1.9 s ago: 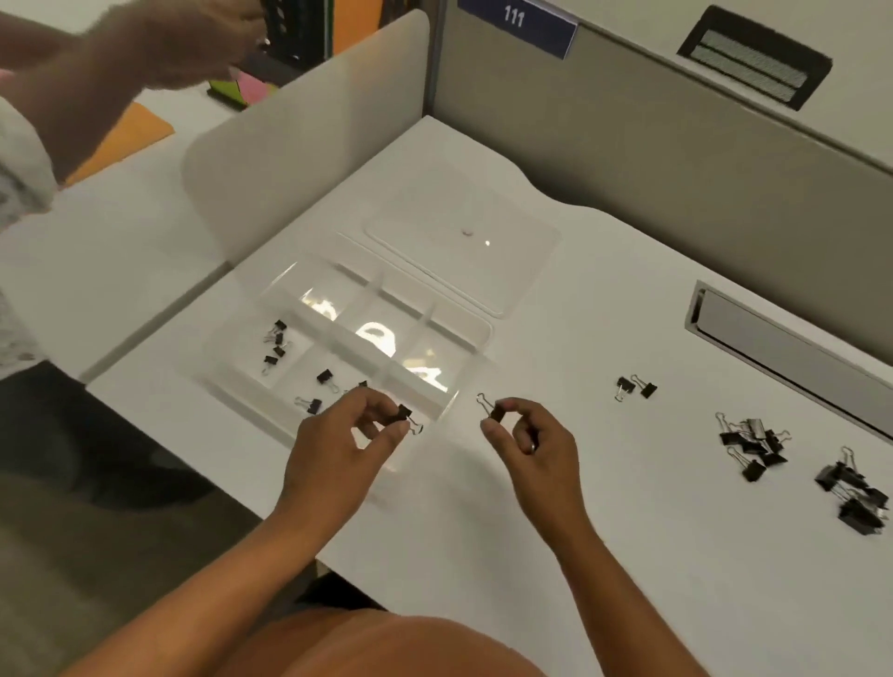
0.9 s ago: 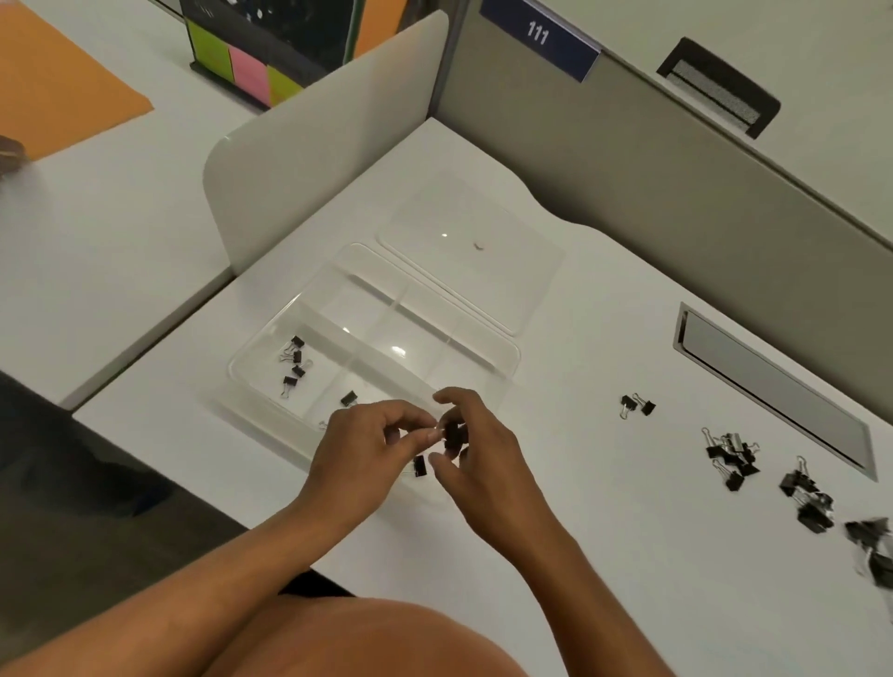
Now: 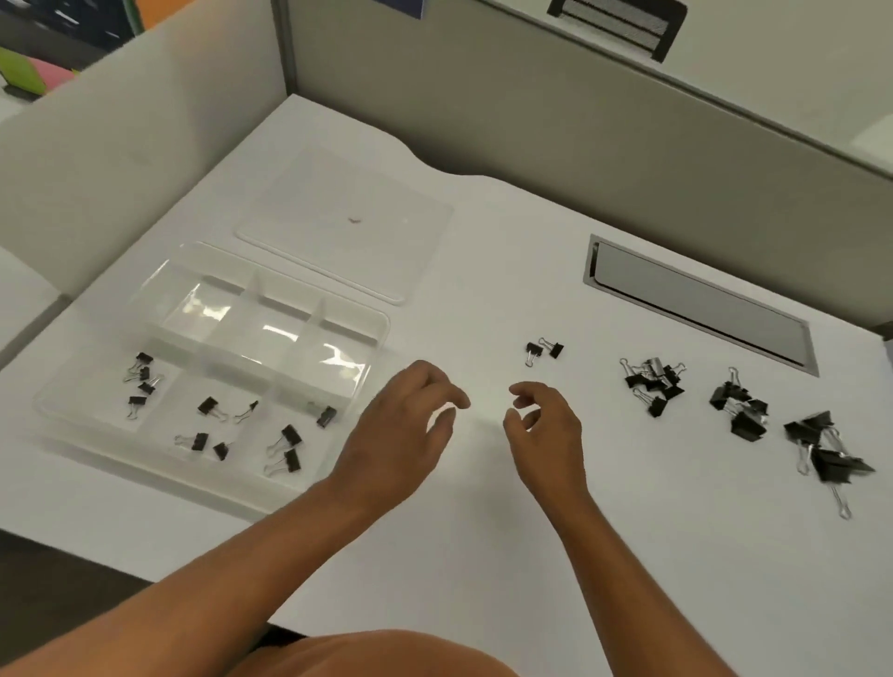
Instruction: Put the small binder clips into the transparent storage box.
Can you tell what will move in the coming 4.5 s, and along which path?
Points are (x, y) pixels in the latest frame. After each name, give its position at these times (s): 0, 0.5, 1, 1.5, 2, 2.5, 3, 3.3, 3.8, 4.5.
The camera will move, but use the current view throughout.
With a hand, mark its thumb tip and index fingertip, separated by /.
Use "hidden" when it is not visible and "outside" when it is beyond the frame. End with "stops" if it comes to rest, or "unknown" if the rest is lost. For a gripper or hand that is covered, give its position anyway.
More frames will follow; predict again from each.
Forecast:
small black binder clip: (533, 350) (530, 355) (527, 359) (485, 439) (322, 415) (306, 414) (292, 413) (284, 413) stops
small black binder clip: (555, 349) (559, 360) (563, 369) (513, 458) (428, 480) (297, 421) (308, 423) stops
medium black binder clip: (635, 380) (635, 380) (635, 380) (635, 380) (635, 380) (635, 380) (635, 380) (635, 380) (635, 380) (618, 415)
left hand: (445, 411)/(463, 402) (541, 361)/(537, 345) (527, 360)/(531, 360) (508, 440)/(504, 428) (312, 408)/(311, 405) (230, 386)/(254, 377) (298, 420)/(316, 415) (463, 434)/(483, 432) (619, 447)/(639, 429) (628, 396)/(625, 383)
right hand: (514, 413)/(510, 391) (556, 358)/(551, 344) (560, 371)/(562, 362) (516, 436)/(520, 432) (427, 473)/(429, 458) (285, 403)/(270, 397) (396, 431)/(386, 412) (498, 454)/(496, 429) (633, 485)/(644, 463) (652, 419)/(655, 409)

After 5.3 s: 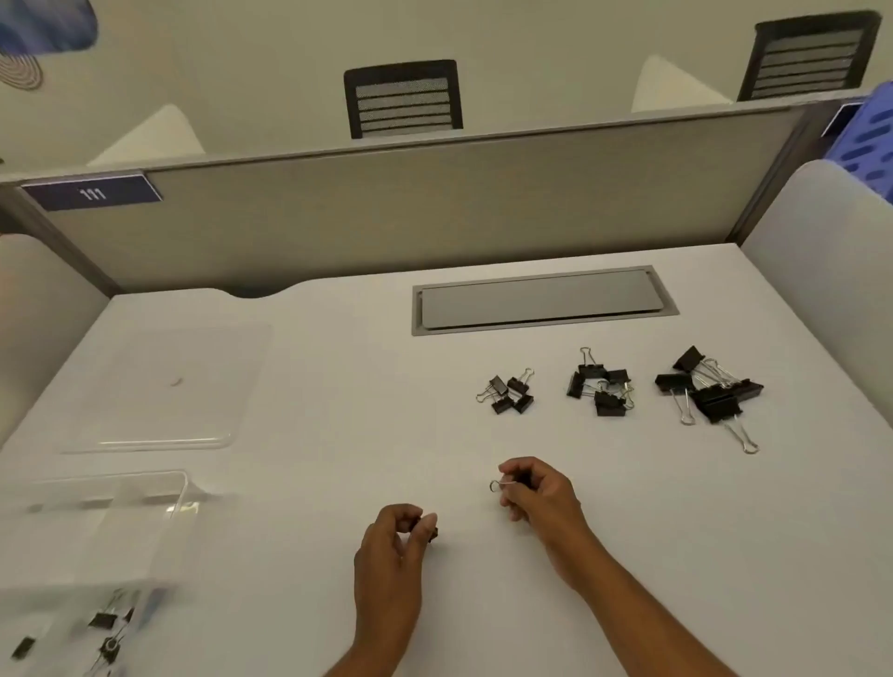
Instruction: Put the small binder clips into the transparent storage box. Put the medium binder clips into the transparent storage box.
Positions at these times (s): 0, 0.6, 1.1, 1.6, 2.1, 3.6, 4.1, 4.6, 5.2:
medium black binder clip: (428, 530) (180, 574) outside (13, 560) (13, 560) (13, 560) (13, 560) (13, 560) hidden
medium black binder clip: (518, 480) (265, 548) (56, 582) outside (10, 538) (10, 538) (10, 538) (10, 538) hidden
medium black binder clip: (502, 405) (502, 405) (502, 405) (502, 405) (502, 405) hidden (454, 443) (301, 445) outside
medium black binder clip: (523, 403) (523, 403) (523, 403) (523, 403) (523, 403) (532, 425) (522, 445) (357, 441) (21, 528)
left hand: (427, 516)/(424, 521) (164, 582)/(150, 575) outside outside (6, 588)/(8, 550) (485, 444)/(491, 431) (474, 443)/(469, 443) (305, 443)/(299, 434) outside
right hand: (509, 494)/(500, 478) (218, 563)/(219, 554) outside outside (131, 550)/(98, 547) (511, 425)/(520, 415) (511, 462)/(521, 427) (342, 455)/(353, 425) outside

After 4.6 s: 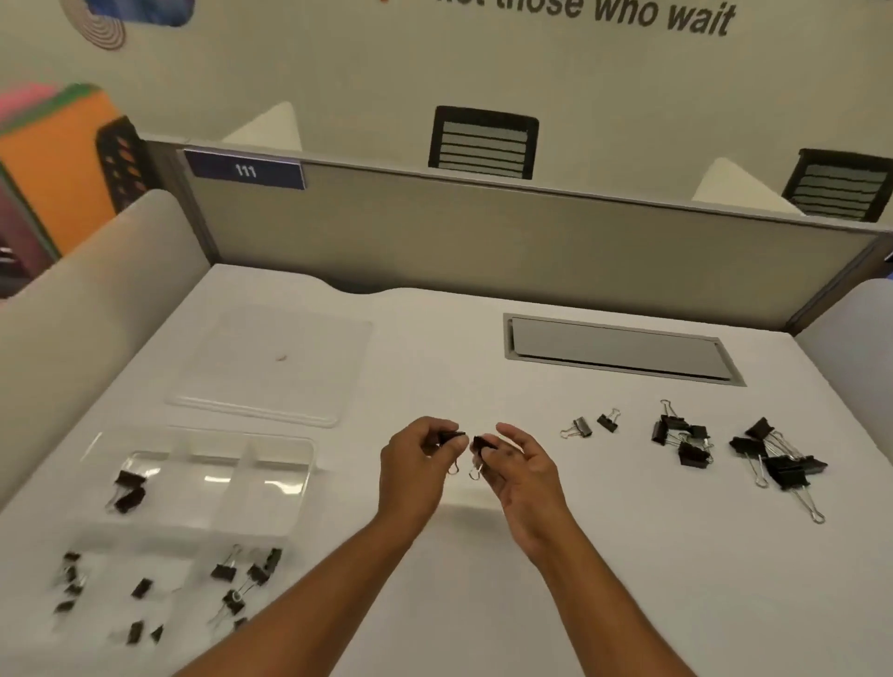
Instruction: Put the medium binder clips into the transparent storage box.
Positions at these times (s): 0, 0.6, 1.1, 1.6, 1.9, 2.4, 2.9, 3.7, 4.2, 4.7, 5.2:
medium black binder clip: (449, 440) (113, 471) hidden hidden hidden hidden hidden hidden hidden hidden hidden
medium black binder clip: (480, 447) (170, 468) (151, 456) (151, 456) (151, 456) (151, 456) (151, 456) (151, 456) (151, 456) (151, 456) hidden
medium black binder clip: (580, 427) (580, 427) (580, 427) (580, 427) (580, 427) (580, 427) (592, 437) (482, 504) (100, 477) (87, 500) hidden
medium black binder clip: (607, 422) (607, 422) (607, 422) (607, 422) (607, 422) (607, 422) (598, 437) (505, 510) (259, 569) (121, 475) hidden
left hand: (463, 438)/(459, 429) (121, 459)/(117, 462) (76, 498)/(87, 473) (323, 475)/(335, 453) (507, 496)/(519, 471) (600, 446)/(595, 411) (590, 438)/(585, 435) (494, 496)/(492, 493) (137, 456)/(118, 465) (93, 486)/(99, 484) (71, 524)/(78, 508)
right hand: (486, 456)/(494, 430) (142, 466)/(144, 461) (150, 432)/(137, 432) (376, 484)/(363, 460) (543, 488)/(538, 462) (605, 453)/(607, 413) (605, 440)/(598, 432) (513, 497)/(522, 485) (258, 569)/(262, 551) (119, 469)/(120, 463) (142, 455)/(129, 439)

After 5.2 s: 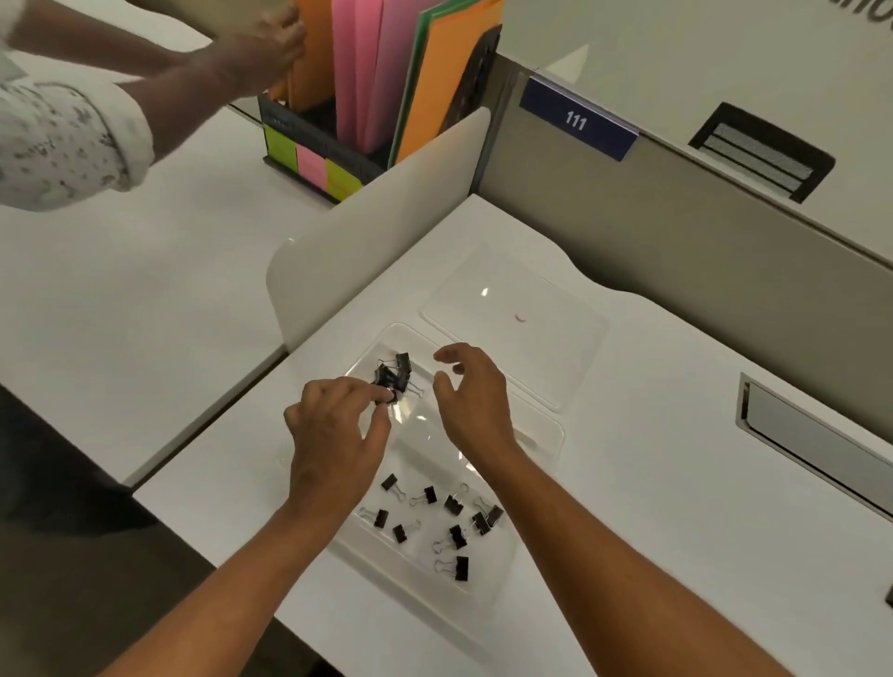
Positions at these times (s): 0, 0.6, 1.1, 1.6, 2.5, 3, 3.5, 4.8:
large black binder clip: outside outside outside outside (810, 632) (708, 594) (448, 427) (433, 432)
large black binder clip: outside outside outside outside outside (738, 621) (551, 506) (463, 400)
left hand: (379, 409)/(389, 398) (686, 528)/(702, 503) outside outside (845, 664)/(840, 635) (748, 629)/(740, 586) (471, 450)/(461, 421) (633, 524)/(654, 503)
right hand: (442, 375)/(435, 355) (702, 545)/(721, 507) outside outside outside (771, 627)/(765, 605) (568, 527)/(570, 503) (668, 547)/(672, 520)

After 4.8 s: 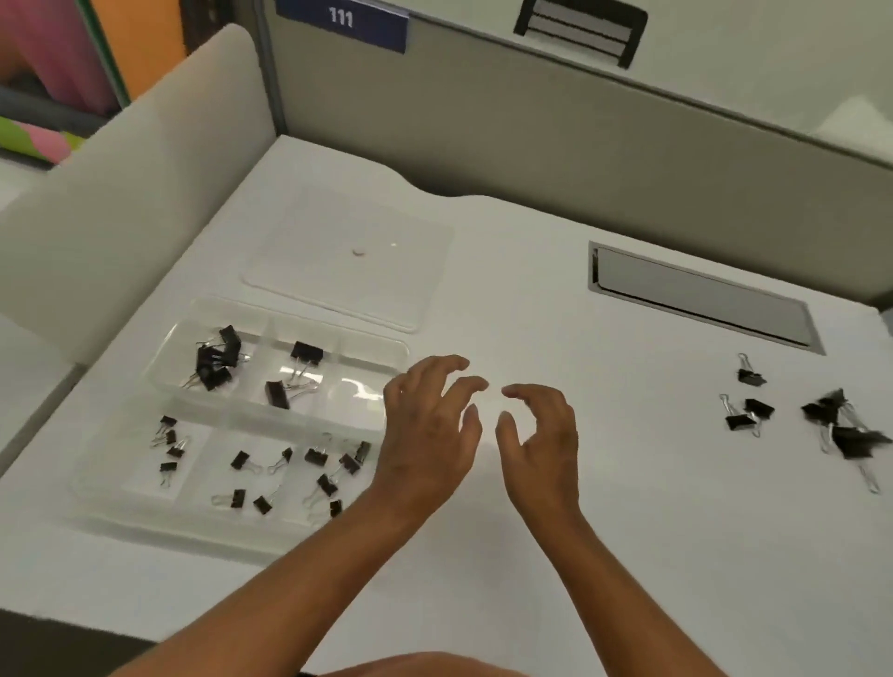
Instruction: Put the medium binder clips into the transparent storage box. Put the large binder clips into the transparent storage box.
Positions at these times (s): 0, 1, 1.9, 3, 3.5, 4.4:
large black binder clip: (739, 420) (733, 416) (706, 439) (266, 341) (275, 369) (275, 369)
large black binder clip: (759, 409) (749, 409) (747, 462) (429, 472) (318, 388) (302, 383)
left hand: (468, 410)/(479, 383) (741, 427)/(744, 396) (705, 418)/(722, 430) (267, 342)/(260, 330) (247, 378)/(256, 359) (445, 361)/(451, 331)
right hand: (508, 418)/(504, 393) (751, 419)/(762, 390) (793, 455)/(767, 445) (432, 466)/(438, 450) (316, 381)/(326, 379) (468, 358)/(467, 320)

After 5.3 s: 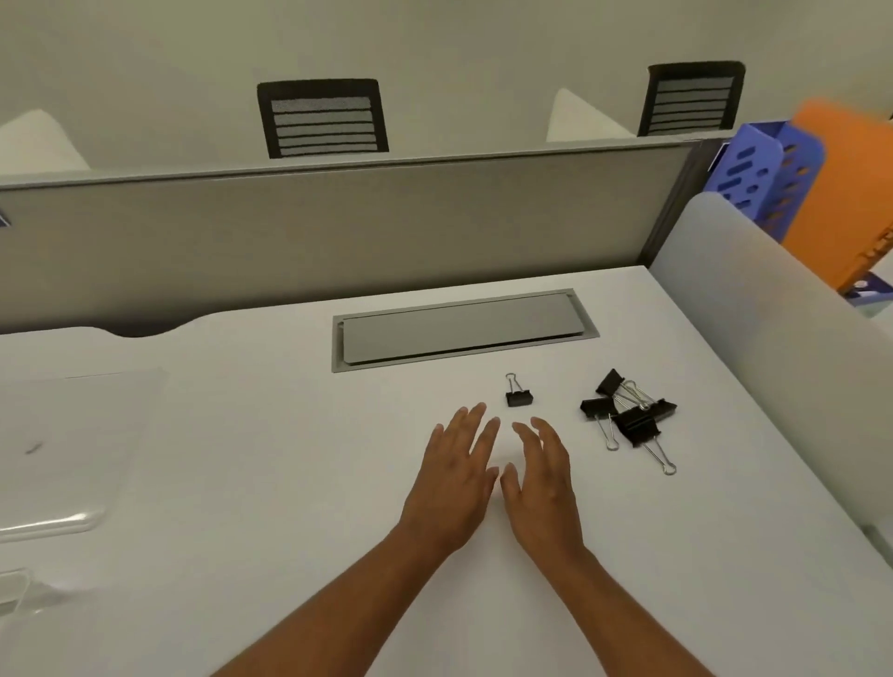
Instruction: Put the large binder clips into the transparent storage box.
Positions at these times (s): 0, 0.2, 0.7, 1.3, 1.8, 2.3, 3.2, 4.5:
large black binder clip: (519, 398) (519, 398) (513, 404) (339, 606) outside outside hidden hidden
extra-large black binder clip: (599, 408) (599, 408) (599, 408) (599, 408) (599, 408) (599, 408) (599, 408) (518, 520)
extra-large black binder clip: (640, 430) (640, 430) (640, 430) (640, 430) (640, 430) (640, 430) (640, 430) (638, 459)
left hand: (497, 466)/(492, 422) (495, 432)/(477, 393) (495, 440)/(475, 399) (302, 598)/(316, 610) outside outside (445, 624)/(458, 574) (541, 532)/(524, 510)
right hand: (510, 467)/(517, 427) (505, 428)/(526, 397) (502, 408)/(509, 395) (342, 572)/(336, 586) outside outside (483, 588)/(471, 567) (623, 453)/(627, 437)

